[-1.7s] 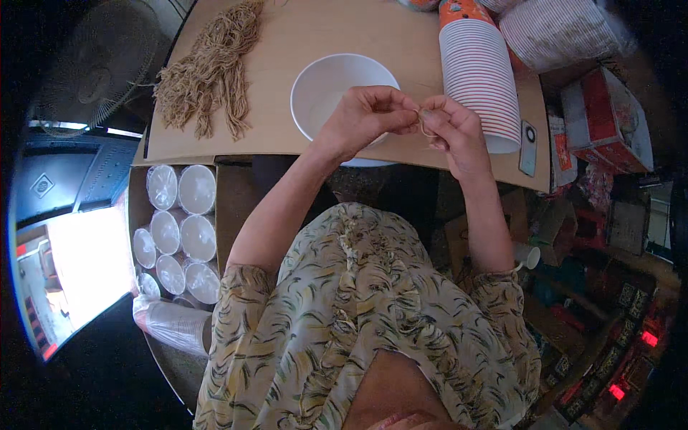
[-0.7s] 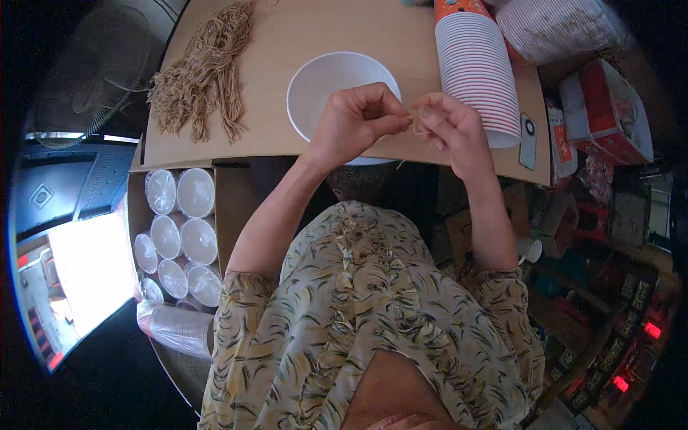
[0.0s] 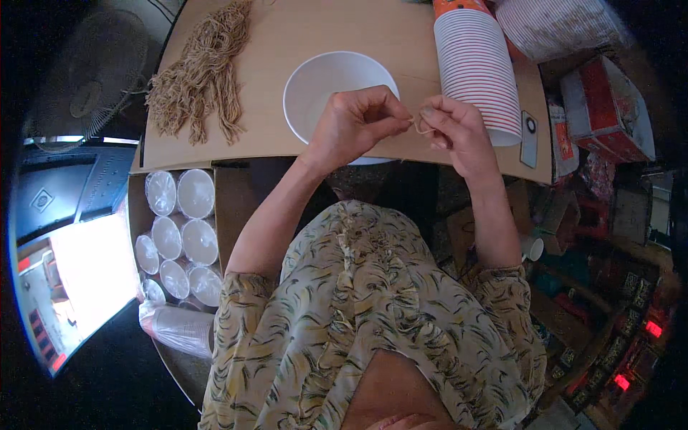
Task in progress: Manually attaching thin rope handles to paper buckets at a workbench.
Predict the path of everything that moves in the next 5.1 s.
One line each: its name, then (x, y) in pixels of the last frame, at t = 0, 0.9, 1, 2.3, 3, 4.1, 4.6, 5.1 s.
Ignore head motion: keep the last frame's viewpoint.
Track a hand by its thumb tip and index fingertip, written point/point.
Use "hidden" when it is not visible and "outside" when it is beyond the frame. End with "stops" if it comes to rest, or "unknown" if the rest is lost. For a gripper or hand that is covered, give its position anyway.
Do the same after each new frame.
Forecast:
thin tan rope strand: (417, 124) (418, 128) (418, 128) (430, 122) (463, 149) (413, 81) (407, 98) (380, 118)
left hand: (402, 123)/(401, 119) (405, 124)/(405, 117) (405, 125)/(405, 117) (415, 129)/(418, 113) (404, 141)/(409, 134) (390, 119)/(393, 106) (350, 190)/(354, 188) (350, 172)/(343, 168)
right hand: (428, 112)/(423, 116) (420, 123)/(414, 115) (421, 122)/(415, 114) (445, 114)/(440, 111) (514, 170)/(511, 166) (435, 99)/(422, 95) (423, 115)/(418, 104) (368, 171)/(369, 163)

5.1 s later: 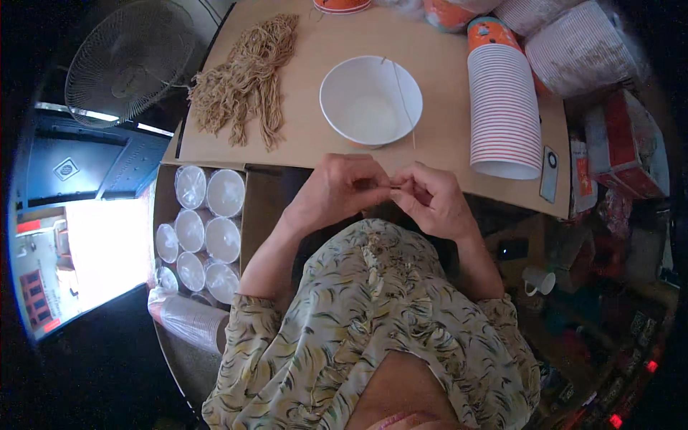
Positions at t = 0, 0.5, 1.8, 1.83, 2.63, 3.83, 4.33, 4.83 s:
orange paper bucket with white interior: (371, 102) (371, 102) (367, 121) (368, 120) (369, 110) (357, 109) stops
thin tan rope strand: (414, 145) (446, 134) (389, 133) (390, 133) (420, 129) (376, 136) (365, 138) (373, 129)
left hand: (383, 191)/(376, 187) (327, 132)/(332, 118) (361, 126)/(356, 118) (361, 126)/(356, 118) (384, 159)/(384, 151) (376, 130)/(381, 127) (363, 136)/(375, 137) (372, 137)/(383, 139)
right hand: (398, 193)/(400, 185) (471, 133)/(470, 130) (391, 141)/(398, 140) (391, 142)/(399, 141) (393, 165)/(398, 158) (391, 153)/(383, 137) (397, 120)/(393, 110) (393, 143)/(396, 134)

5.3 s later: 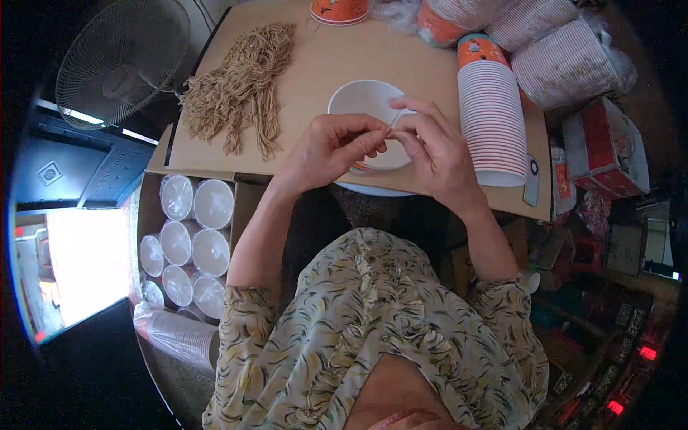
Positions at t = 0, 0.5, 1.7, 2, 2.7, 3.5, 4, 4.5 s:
thin tan rope strand: (390, 128) (390, 125) (389, 128) (388, 130) (392, 142) (398, 145) (405, 150) (395, 157)
left hand: (380, 134)/(389, 135) (373, 130)/(381, 128) (382, 135)/(382, 128) (380, 137)/(379, 131) (379, 139)/(381, 135) (391, 150)/(392, 143) (391, 151)/(392, 147) (389, 156)/(387, 153)
right hand: (400, 134)/(401, 127) (405, 118)/(403, 118) (392, 127)/(393, 132) (394, 127)/(391, 132) (400, 149)/(401, 139) (403, 144)/(403, 144) (413, 138)/(405, 135) (400, 151)/(393, 146)

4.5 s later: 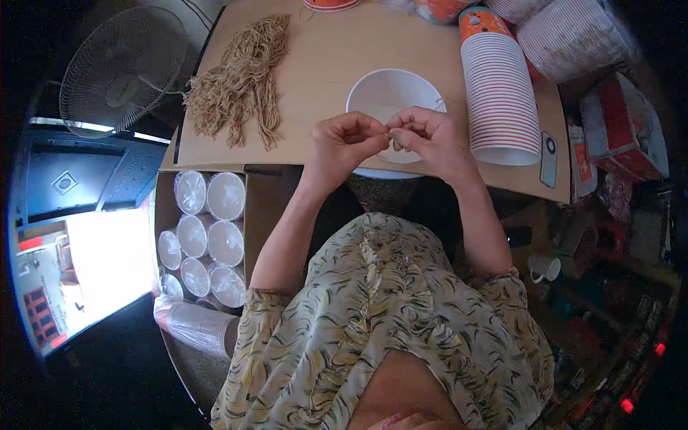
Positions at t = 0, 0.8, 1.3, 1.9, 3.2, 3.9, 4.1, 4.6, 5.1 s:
orange paper bucket with white interior: (396, 104) (396, 104) (396, 104) (396, 104) (396, 104) (396, 104) (396, 104) (396, 104) (403, 149)
thin tan rope strand: (391, 138) (393, 136) (397, 134) (395, 133) (392, 135) (391, 133) (394, 133) (400, 137) (442, 114)
left hand: (384, 136)/(383, 134) (385, 140)/(382, 138) (388, 141)/(385, 137) (387, 141)/(384, 135) (386, 141)/(384, 135) (380, 139)/(384, 123) (380, 138)/(387, 114) (387, 141)/(387, 131) (355, 134)/(355, 124)
right hand: (396, 131)/(390, 126) (396, 132)/(396, 133) (403, 129)/(401, 133) (399, 136)/(392, 131) (400, 129)/(392, 131) (400, 123)/(398, 131) (404, 124)/(401, 128) (409, 140)/(413, 135) (481, 117)/(474, 107)

